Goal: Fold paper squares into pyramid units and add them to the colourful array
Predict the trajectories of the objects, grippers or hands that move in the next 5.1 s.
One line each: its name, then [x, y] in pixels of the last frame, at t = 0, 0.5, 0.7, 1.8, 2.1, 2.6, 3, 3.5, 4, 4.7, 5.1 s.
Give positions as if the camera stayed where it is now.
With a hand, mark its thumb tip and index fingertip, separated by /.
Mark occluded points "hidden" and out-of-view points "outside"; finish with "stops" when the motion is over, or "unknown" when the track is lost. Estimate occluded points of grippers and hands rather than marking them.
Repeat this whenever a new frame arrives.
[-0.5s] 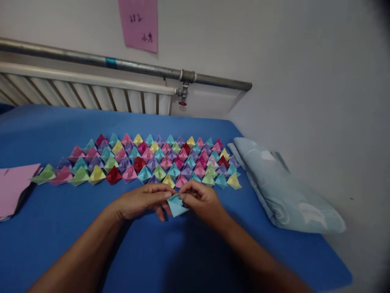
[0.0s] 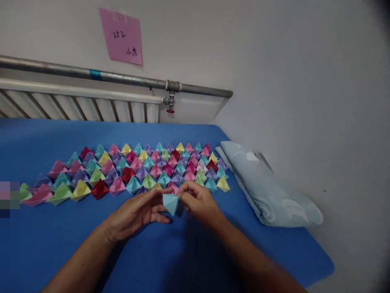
light blue folded paper unit: [171, 203] [192, 191] [185, 191] [171, 215] [170, 219] stops
pink folded paper unit: [172, 190] [172, 190] [172, 190] [172, 190] [172, 190] [172, 190] [173, 187] [195, 172] [173, 190] stops
left hand: [159, 188]/[173, 193] [164, 197]/[171, 201] [166, 200]/[165, 198] [141, 194]/[136, 207] [129, 194]/[128, 209] [139, 245]/[140, 243] [142, 238]/[140, 239] [140, 239]/[146, 239] [141, 236]/[146, 237] [145, 235]/[149, 235] [146, 235]/[150, 235]
right hand: [177, 195]/[180, 197] [185, 193]/[187, 197] [178, 192]/[184, 198] [182, 205]/[182, 210] [188, 202]/[187, 208] [177, 199]/[174, 197] [180, 191]/[181, 195] [203, 179]/[201, 178] [186, 193]/[184, 197] [179, 195]/[177, 198] [180, 193]/[176, 191]

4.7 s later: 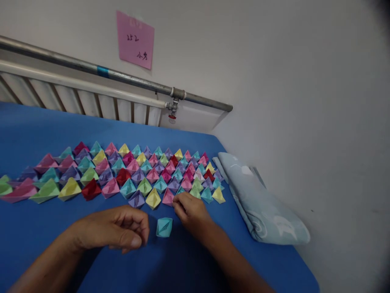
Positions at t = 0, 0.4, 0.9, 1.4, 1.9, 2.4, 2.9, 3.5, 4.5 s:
left hand: [140, 244]/[143, 245] [141, 245]/[143, 244] [143, 235]/[142, 238] [148, 237]/[145, 240] [150, 231]/[147, 233] [152, 228]/[155, 223] [153, 229]/[157, 224] [153, 229]/[155, 226] [152, 234]/[152, 233]
right hand: [175, 203]/[173, 206] [176, 200]/[172, 197] [194, 197]/[190, 200] [174, 205]/[170, 206] [174, 204]/[169, 204] [173, 205]/[167, 205] [173, 205]/[166, 202] [193, 195]/[189, 197] [182, 200]/[179, 203]

